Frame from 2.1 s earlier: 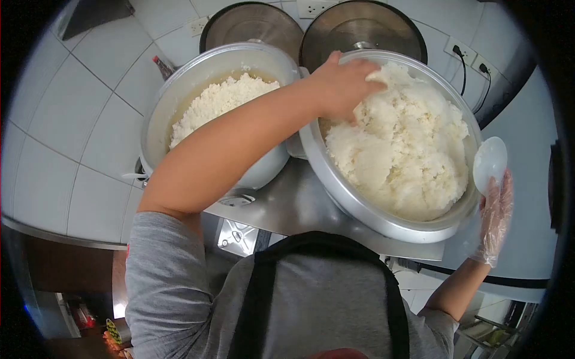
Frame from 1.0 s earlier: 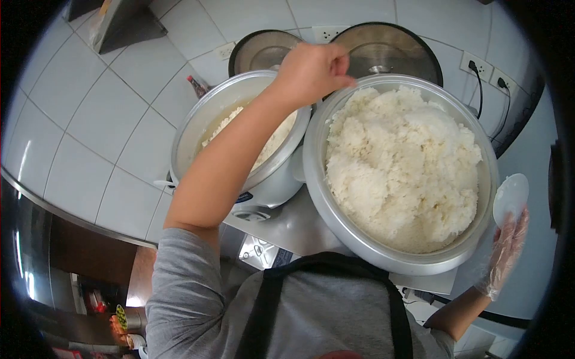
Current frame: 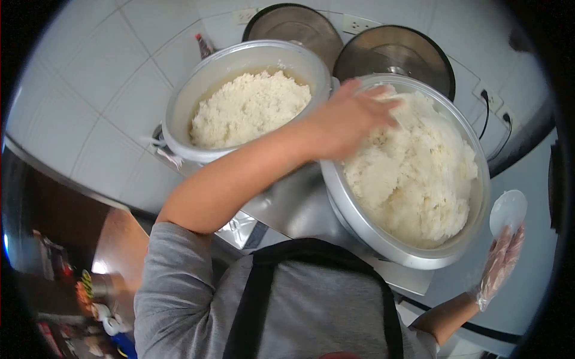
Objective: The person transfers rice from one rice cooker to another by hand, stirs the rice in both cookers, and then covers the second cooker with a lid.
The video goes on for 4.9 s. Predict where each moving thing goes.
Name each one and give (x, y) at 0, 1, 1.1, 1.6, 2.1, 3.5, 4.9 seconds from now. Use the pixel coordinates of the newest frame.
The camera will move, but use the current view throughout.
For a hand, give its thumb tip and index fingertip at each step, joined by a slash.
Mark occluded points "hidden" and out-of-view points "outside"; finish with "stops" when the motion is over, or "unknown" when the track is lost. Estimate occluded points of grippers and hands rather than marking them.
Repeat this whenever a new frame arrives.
translucent white plastic rice paddle: (508, 215) (252, 69) (242, 83) (245, 114) (253, 129) (443, 118) (261, 125)
left hand: (374, 129)/(378, 128) (173, 124)/(176, 105) (173, 124)/(176, 105) (174, 125)/(177, 111) (174, 124)/(176, 110) (174, 106)/(175, 92) (178, 117)/(180, 110)
right hand: (510, 234)/(517, 224) (250, 68)/(246, 68) (242, 83)/(237, 83) (252, 107)/(241, 109) (255, 127)/(248, 126) (448, 114)/(464, 88) (265, 125)/(262, 121)

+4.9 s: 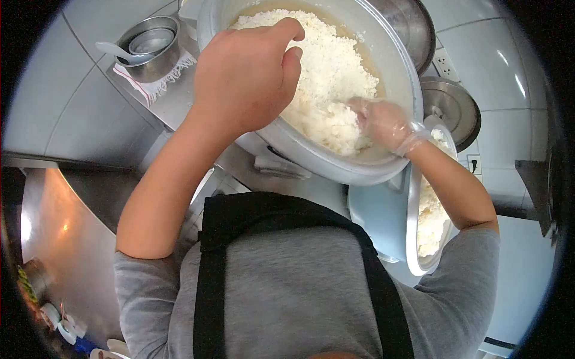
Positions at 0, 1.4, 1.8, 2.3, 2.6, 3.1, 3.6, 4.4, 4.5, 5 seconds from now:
translucent white plastic rice paddle: (349, 113) (470, 198) (482, 146) (285, 11) (262, 12) (264, 76) (376, 81) (464, 181) (456, 184) (452, 167)
left hand: (289, 51)/(297, 39) outside outside (261, 6)/outside (265, 6)/outside (255, 10)/outside (257, 5)/outside (248, 2)/outside (256, 4)/outside (246, 4)/outside
right hand: (359, 120)/(349, 107) (476, 205)/(489, 200) (492, 156)/(493, 143) (300, 7)/(295, 3) (277, 14)/(269, 14) (283, 82)/(266, 76) (375, 92)/(371, 64) (469, 190)/(473, 177) (458, 201)/(462, 185) (459, 180)/(454, 175)

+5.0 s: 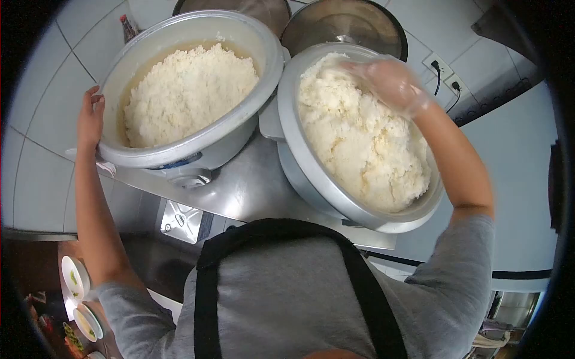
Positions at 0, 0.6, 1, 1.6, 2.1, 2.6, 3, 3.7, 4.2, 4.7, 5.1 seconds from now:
translucent white plastic rice paddle: (340, 66) (311, 23) (248, 36) (174, 67) (137, 91) (142, 93) (213, 48) (431, 24) (446, 87) (201, 54) (176, 91)
left hand: (99, 99)/(97, 88) (105, 106)/(105, 94) (109, 115)/(112, 105) (108, 117)/(110, 104) (100, 113)/(101, 100) (101, 113)/(101, 100) (101, 115)/(102, 100) (107, 111)/(108, 97) (109, 108)/(109, 96) (100, 115)/(95, 99) (100, 115)/(94, 98)
right hand: (358, 72)/(361, 74) (328, 22)/(322, 11) (178, 53)/(183, 50) (175, 85)/(165, 86) (139, 90)/(142, 87) (143, 91)/(146, 90) (143, 126)/(144, 124) (431, 39)/(431, 25) (451, 101)/(459, 81) (207, 38)/(204, 35) (183, 89)/(177, 85)

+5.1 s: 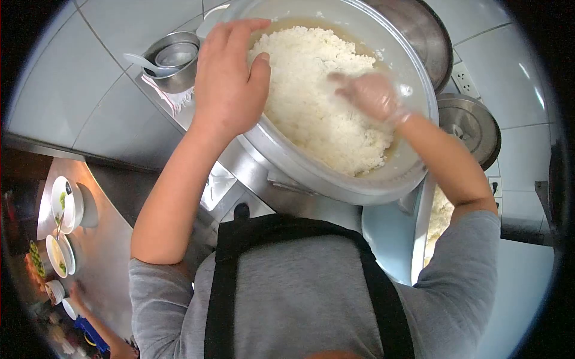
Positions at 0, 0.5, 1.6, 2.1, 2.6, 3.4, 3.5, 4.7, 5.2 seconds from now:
translucent white plastic rice paddle: (331, 85) (301, 83) (383, 91) (491, 224) (483, 151) (362, 136) (343, 137) (387, 42) (337, 30)
left hand: (259, 57)/(266, 25) (259, 55)/(267, 20) (256, 54)/(262, 19) (255, 45)/(259, 13) (280, 64)/(294, 32) (274, 74)/(296, 48) (274, 74)/(296, 47) (280, 73)/(283, 38) (249, 71)/(252, 22)
right hand: (343, 91)/(333, 78) (314, 93)/(301, 78) (388, 113)/(382, 77) (493, 238)/(507, 228) (499, 167)/(501, 146) (376, 149)/(368, 130) (356, 147)/(348, 128) (400, 54)/(402, 41) (348, 24)/(350, 26)

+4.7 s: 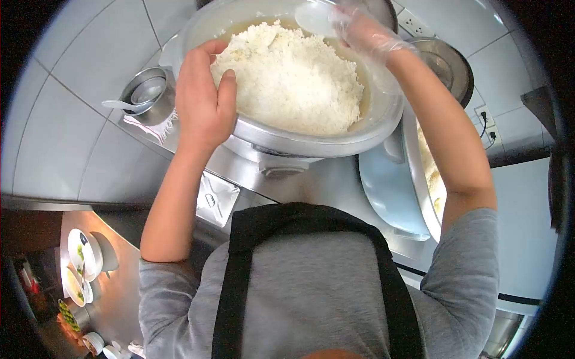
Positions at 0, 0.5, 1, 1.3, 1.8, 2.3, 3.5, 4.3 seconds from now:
translucent white plastic rice paddle: (319, 20) (280, 27) (232, 73) (265, 94) (367, 30) hidden (241, 40) (274, 122)
left hand: (227, 76)/(221, 49) (206, 83)/(195, 45) (208, 81)/(199, 44) (208, 79)/(197, 45) (212, 80)/(204, 46) (220, 80)/(197, 52) (202, 85)/(195, 48) (203, 85)/(196, 48)
right hand: (333, 25)/(332, 14) (287, 18)/(291, 19) (248, 79)/(228, 65) (272, 100)/(258, 87) (366, 58)/(368, 46) (451, 85)/(454, 72) (254, 40)/(241, 36) (290, 112)/(275, 113)

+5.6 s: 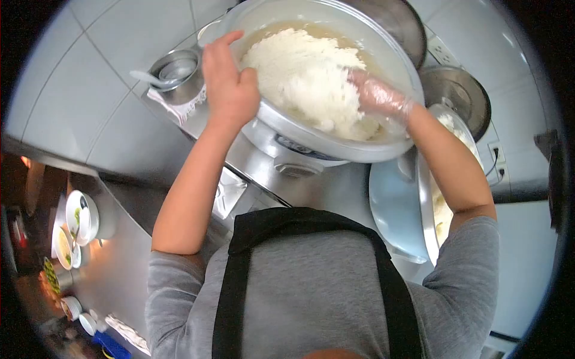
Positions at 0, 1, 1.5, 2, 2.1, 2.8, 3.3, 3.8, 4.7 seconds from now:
translucent white plastic rice paddle: (341, 90) (515, 201) (474, 138) (359, 22) (355, 19) (347, 20) (344, 20) (341, 18) (346, 26)
left hand: (242, 70)/(239, 36) (482, 237)/(490, 219) (445, 171)/(439, 158) (335, 66)/(318, 58) (331, 64)/(314, 57) (327, 70)/(310, 63) (329, 72)/(306, 61) (324, 69)/(301, 55) (325, 75)/(303, 58)
right hand: (351, 97)/(332, 81) (517, 209)/(515, 192) (507, 210)/(504, 188) (472, 206)/(472, 192) (466, 226)/(468, 210) (472, 227)/(475, 215) (473, 192)/(472, 182) (462, 151)/(455, 142) (457, 193)/(455, 186)

